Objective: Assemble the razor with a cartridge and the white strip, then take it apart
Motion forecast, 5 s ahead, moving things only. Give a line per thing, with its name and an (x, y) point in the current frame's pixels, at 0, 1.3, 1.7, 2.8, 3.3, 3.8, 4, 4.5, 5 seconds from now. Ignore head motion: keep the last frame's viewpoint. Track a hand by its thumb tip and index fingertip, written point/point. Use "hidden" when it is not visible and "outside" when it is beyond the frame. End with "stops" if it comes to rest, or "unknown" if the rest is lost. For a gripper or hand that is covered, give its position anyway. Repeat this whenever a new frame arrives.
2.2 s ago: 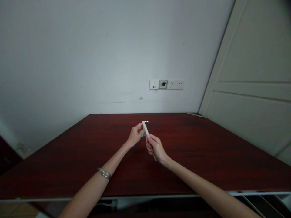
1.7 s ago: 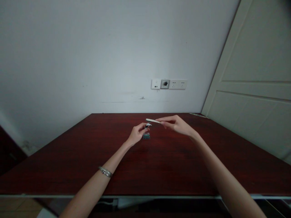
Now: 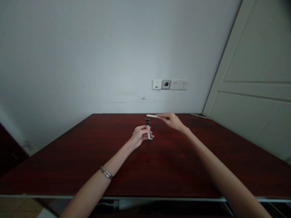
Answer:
white toothbrush: (157, 117) (158, 118) (157, 120) (156, 122) (153, 128) (153, 123) (158, 121) (157, 121) (155, 127)
right hand: (159, 119)/(155, 116) (158, 119)/(155, 117) (160, 121)/(156, 118) (159, 129)/(154, 121) (157, 130)/(151, 123) (157, 126)/(152, 120) (159, 124)/(156, 118) (160, 128)/(155, 121) (160, 130)/(154, 123)

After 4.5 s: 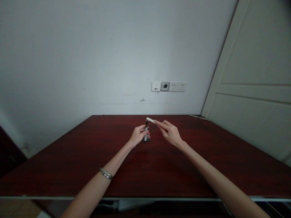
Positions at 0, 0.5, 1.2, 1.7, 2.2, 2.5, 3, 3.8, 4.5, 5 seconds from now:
white toothbrush: (156, 122) (154, 128) (158, 130) (159, 126) (158, 130) (158, 124) (155, 125) (155, 126) (152, 131) (153, 128)
right hand: (159, 129)/(154, 122) (160, 131)/(153, 125) (162, 132)/(155, 127) (163, 131)/(156, 125) (163, 131)/(156, 127) (160, 129)/(157, 120) (157, 131)/(154, 122) (157, 134)/(155, 124) (155, 136)/(151, 127) (158, 133)/(151, 127)

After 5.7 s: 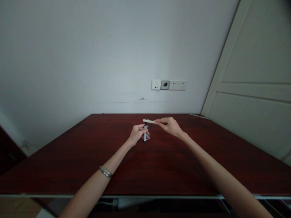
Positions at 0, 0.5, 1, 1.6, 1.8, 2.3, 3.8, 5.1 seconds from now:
silver razor handle: (145, 132) (146, 131) (146, 131) (145, 130) (145, 130) (144, 129) (141, 124) (140, 124)
white toothbrush: (155, 122) (159, 119) (158, 124) (165, 124) (163, 128) (160, 138) (159, 144) (159, 144)
left hand: (149, 129)/(149, 128) (149, 130)/(149, 127) (148, 129)/(149, 127) (148, 130)/(148, 127) (148, 130)/(148, 127) (147, 128)/(147, 126) (144, 124)/(144, 121) (143, 123)/(143, 120)
right hand: (158, 122)/(155, 120) (159, 120)/(158, 119) (159, 124)/(157, 123) (163, 122)/(161, 123) (160, 128)/(158, 124) (158, 136)/(157, 137) (148, 134)/(147, 135) (148, 136)/(147, 136)

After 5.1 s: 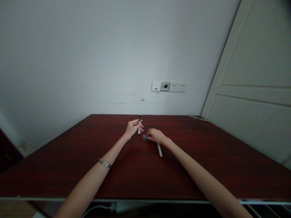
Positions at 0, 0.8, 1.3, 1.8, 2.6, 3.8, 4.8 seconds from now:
dark razor cartridge: (146, 136) (146, 135) (146, 136) (148, 130) (146, 128) (147, 127) (150, 121)
left hand: (143, 124)/(142, 121) (143, 124)/(143, 122) (143, 125)/(143, 123) (143, 125)/(143, 122) (145, 127)/(145, 123) (145, 127)/(145, 122) (146, 130)/(145, 128)
right hand: (147, 137)/(146, 137) (148, 137)/(147, 137) (149, 136)/(147, 137) (149, 129)/(149, 129) (149, 130)/(146, 130) (149, 128)/(147, 126) (154, 123)/(152, 121)

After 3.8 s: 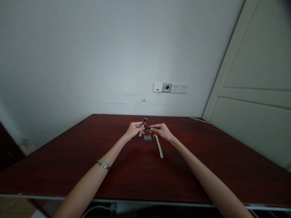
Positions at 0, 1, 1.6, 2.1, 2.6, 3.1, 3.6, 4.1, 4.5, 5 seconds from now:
silver razor handle: (142, 128) (143, 128) (148, 132) stops
dark razor cartridge: (148, 128) (151, 122) (149, 123) stops
left hand: (146, 128)/(146, 123) (147, 131)/(146, 129) (153, 138)/(150, 134) (153, 138)/(150, 135) (153, 138)/(149, 136) (153, 138)/(148, 137) (153, 137)/(147, 138) stops
right hand: (150, 129)/(148, 127) (155, 124)/(154, 122) (154, 125)/(152, 123) (154, 126)/(151, 124) stops

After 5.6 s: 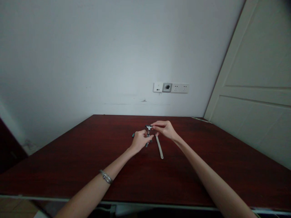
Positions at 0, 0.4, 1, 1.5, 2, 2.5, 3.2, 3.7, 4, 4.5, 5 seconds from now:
silver razor handle: (148, 135) (148, 135) (148, 135) (148, 134) (149, 134) (145, 129) (150, 129) stops
left hand: (153, 136)/(148, 139) (153, 136)/(148, 139) (153, 136)/(148, 138) (152, 136)/(148, 138) (154, 137)/(151, 138) (150, 130)/(149, 131) (150, 132)/(153, 133) (149, 132)/(151, 133) stops
right hand: (154, 127)/(150, 127) (154, 127)/(150, 127) (154, 128)/(150, 127) (154, 127)/(150, 126) (155, 124)/(153, 121) (155, 124)/(153, 122) (154, 122)/(152, 120) (153, 124)/(150, 121) (152, 124)/(150, 122) (153, 125)/(150, 123) (153, 125)/(150, 124)

